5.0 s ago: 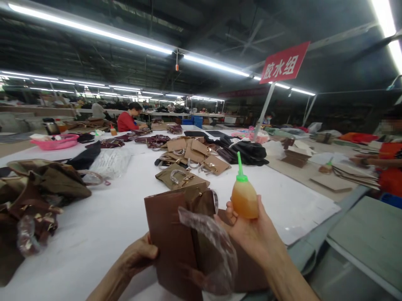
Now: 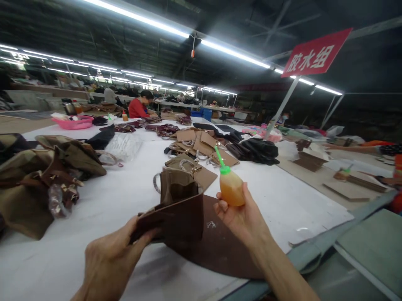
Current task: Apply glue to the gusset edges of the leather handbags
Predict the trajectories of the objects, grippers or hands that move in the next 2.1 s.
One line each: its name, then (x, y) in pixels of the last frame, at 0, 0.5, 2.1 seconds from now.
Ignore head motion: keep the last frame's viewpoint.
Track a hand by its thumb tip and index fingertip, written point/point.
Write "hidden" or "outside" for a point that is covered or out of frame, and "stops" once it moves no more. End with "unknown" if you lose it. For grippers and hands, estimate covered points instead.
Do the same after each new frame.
glue bottle with green nozzle: (231, 186) (222, 172) (156, 198)
brown and olive leather handbag: (176, 211) (176, 216) (125, 280)
left hand: (149, 231)/(148, 226) (167, 242)/(165, 246) (79, 300)/outside
right hand: (240, 184)/(226, 184) (232, 167)/(212, 169) (174, 182)/(151, 194)

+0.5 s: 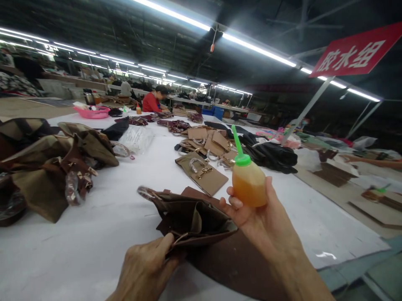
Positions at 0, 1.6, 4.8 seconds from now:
glue bottle with green nozzle: (249, 181) (176, 205) hidden
brown and olive leather handbag: (188, 222) (132, 280) hidden
left hand: (179, 250)/(175, 253) (88, 295)/outside unknown
right hand: (261, 177)/(237, 178) (198, 190)/(170, 200) unknown

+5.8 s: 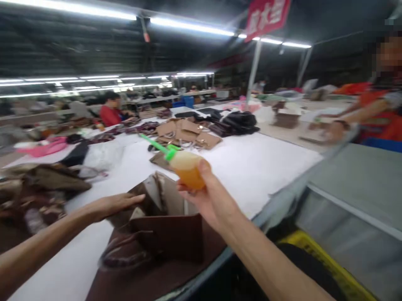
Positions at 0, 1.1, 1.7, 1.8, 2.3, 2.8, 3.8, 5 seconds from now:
glue bottle with green nozzle: (187, 168) (182, 178) (189, 174) (198, 172) (217, 171) (213, 182) (207, 187) (207, 175)
brown and olive leather handbag: hidden (169, 223) (166, 219) (161, 221) (142, 224) (144, 231) (142, 234) (144, 206)
right hand: (198, 160)/(186, 164) (191, 165)/(173, 178) (199, 160)/(182, 172) (207, 158)/(191, 167) (214, 168)/(216, 161) (210, 184)/(216, 170) (205, 190)/(212, 177) (203, 177)/(213, 163)

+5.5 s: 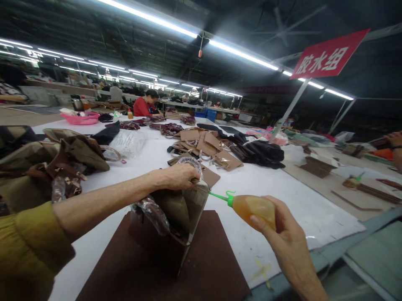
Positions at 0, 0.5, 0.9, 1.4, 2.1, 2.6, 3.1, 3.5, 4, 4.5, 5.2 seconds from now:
glue bottle with green nozzle: (252, 211) (250, 211) (250, 216) (248, 221) (236, 230) (230, 241) (226, 251) (228, 255) (226, 257) (228, 261) (226, 275)
brown and olive leather handbag: (173, 219) (173, 219) (172, 221) (169, 221) (167, 222) (163, 226) (143, 265) (142, 272) (143, 273) (142, 274) (138, 280)
left hand: (196, 190)/(192, 187) (196, 190)/(191, 188) (195, 193)/(191, 191) (192, 194)/(187, 191) (190, 197)/(187, 195) (188, 200)/(186, 199) (176, 217)/(179, 220) (171, 225)/(178, 225) (174, 222)/(179, 224) (172, 225)/(178, 227) (169, 229)/(175, 232)
right hand: (253, 214)/(259, 201) (254, 209)/(256, 201) (251, 216)/(254, 207) (247, 222)/(252, 210) (235, 235)/(241, 221) (229, 246)/(235, 232) (225, 254)/(231, 241) (230, 254)/(232, 248) (227, 256)/(230, 248) (228, 259)/(232, 251) (227, 269)/(228, 266)

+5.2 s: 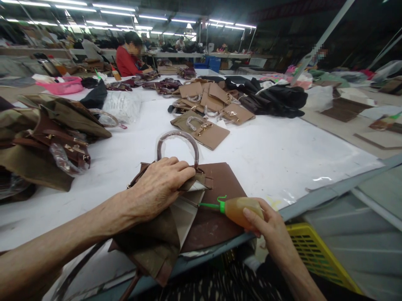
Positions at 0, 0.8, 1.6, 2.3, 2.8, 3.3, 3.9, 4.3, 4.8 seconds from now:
glue bottle with green nozzle: (242, 212) (237, 219) (239, 221) (238, 229) (236, 247) (234, 266) (236, 280) (238, 281) (234, 291)
left hand: (182, 180)/(189, 182) (182, 182)/(188, 185) (182, 183)/(187, 187) (181, 187)/(187, 188) (179, 186)/(187, 187) (182, 185)/(188, 185) (185, 187)/(189, 185) stops
right hand: (244, 207)/(244, 205) (238, 220)/(241, 207) (240, 219)/(242, 214) (238, 223)/(238, 223) (237, 240)/(233, 238) (237, 261)/(233, 253) (238, 268)/(230, 268) (238, 264)/(229, 268) (235, 270)/(224, 279)

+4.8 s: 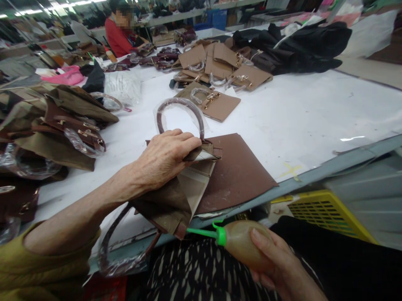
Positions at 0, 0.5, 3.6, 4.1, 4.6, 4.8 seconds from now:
glue bottle with green nozzle: (248, 242) (249, 244) outside (351, 82) (284, 62) (296, 65)
brown and olive leather handbag: (172, 186) (172, 185) (206, 111) (195, 160) (182, 153) (186, 157)
left hand: (195, 156)/(196, 152) (193, 157)/(196, 154) (238, 118)/(247, 120) (205, 208)/(201, 218) (206, 201)/(208, 192) (225, 180)/(217, 168)
right hand: (249, 226)/(238, 234) (252, 229)/(240, 231) outside (366, 80)/(335, 67) (316, 47)/(278, 51) (339, 38)/(291, 49)

